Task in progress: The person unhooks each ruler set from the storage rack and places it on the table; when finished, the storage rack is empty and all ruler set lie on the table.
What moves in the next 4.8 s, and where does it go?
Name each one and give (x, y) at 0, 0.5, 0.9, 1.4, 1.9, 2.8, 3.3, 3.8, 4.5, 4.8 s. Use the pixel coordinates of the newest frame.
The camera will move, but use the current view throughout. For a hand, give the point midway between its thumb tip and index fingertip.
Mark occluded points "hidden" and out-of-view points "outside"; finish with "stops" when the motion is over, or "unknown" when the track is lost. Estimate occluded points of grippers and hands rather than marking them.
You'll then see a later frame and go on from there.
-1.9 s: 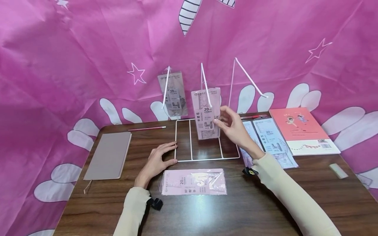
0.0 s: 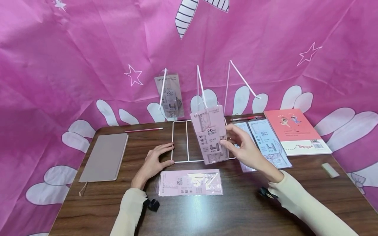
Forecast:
pink packaged ruler set: (210, 134) (214, 139) (216, 144) (227, 151) (244, 173) (259, 183) (258, 184) stops
right hand: (223, 138) (228, 142) (230, 146) (240, 151) (251, 169) (260, 176) (260, 174) (244, 155) (235, 151) (236, 154)

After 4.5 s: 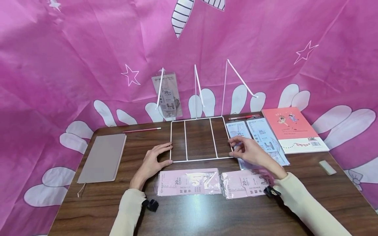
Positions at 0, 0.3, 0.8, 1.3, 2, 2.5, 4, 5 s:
pink packaged ruler set: (167, 96) (167, 96) (167, 96) (167, 96) (167, 96) (167, 96) (169, 97) (169, 108)
left hand: (175, 155) (175, 155) (175, 155) (175, 155) (173, 142) (164, 116) (168, 103) (167, 115)

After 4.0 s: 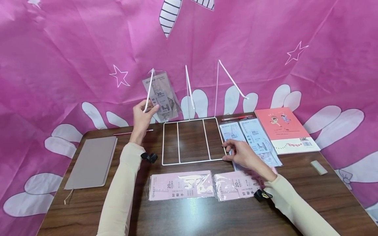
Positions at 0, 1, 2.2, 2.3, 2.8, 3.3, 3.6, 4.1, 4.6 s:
pink packaged ruler set: (161, 98) (160, 109) (155, 124) (155, 125) (153, 131) (152, 133) (151, 134) (151, 135) (148, 137)
left hand: (159, 104) (158, 116) (153, 131) (152, 132) (150, 138) (149, 141) (147, 142) (146, 143) (145, 145)

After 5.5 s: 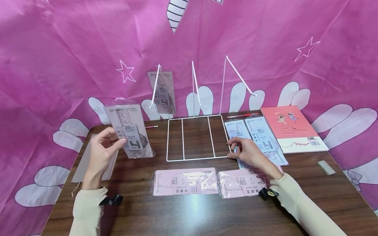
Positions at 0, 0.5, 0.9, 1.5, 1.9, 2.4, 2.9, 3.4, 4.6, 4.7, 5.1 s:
pink packaged ruler set: (131, 131) (128, 141) (127, 148) (126, 153) (127, 154) (128, 156) (131, 157) stops
left hand: (125, 139) (122, 144) (121, 148) (122, 148) (122, 148) (122, 149) (133, 136) (150, 119) (165, 102) stops

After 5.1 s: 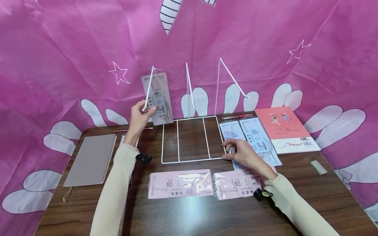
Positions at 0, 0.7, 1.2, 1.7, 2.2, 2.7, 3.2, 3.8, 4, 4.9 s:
pink packaged ruler set: (157, 99) (154, 108) (152, 115) (150, 121) (150, 128) (150, 131) (149, 133) (138, 133) (131, 130) (136, 132)
left hand: (158, 105) (153, 115) (150, 122) (148, 129) (147, 136) (146, 139) (145, 140) (137, 138) (132, 135) (134, 137)

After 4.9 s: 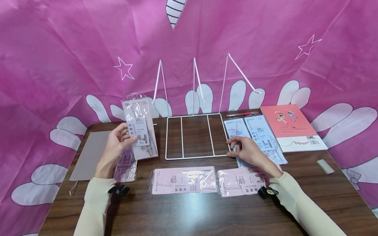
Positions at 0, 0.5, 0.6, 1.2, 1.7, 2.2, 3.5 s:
pink packaged ruler set: (141, 128) (146, 135) (148, 137) (148, 145) (148, 148) stops
left hand: (138, 133) (143, 136) (144, 137) (145, 143) (145, 145) (144, 145) (157, 140)

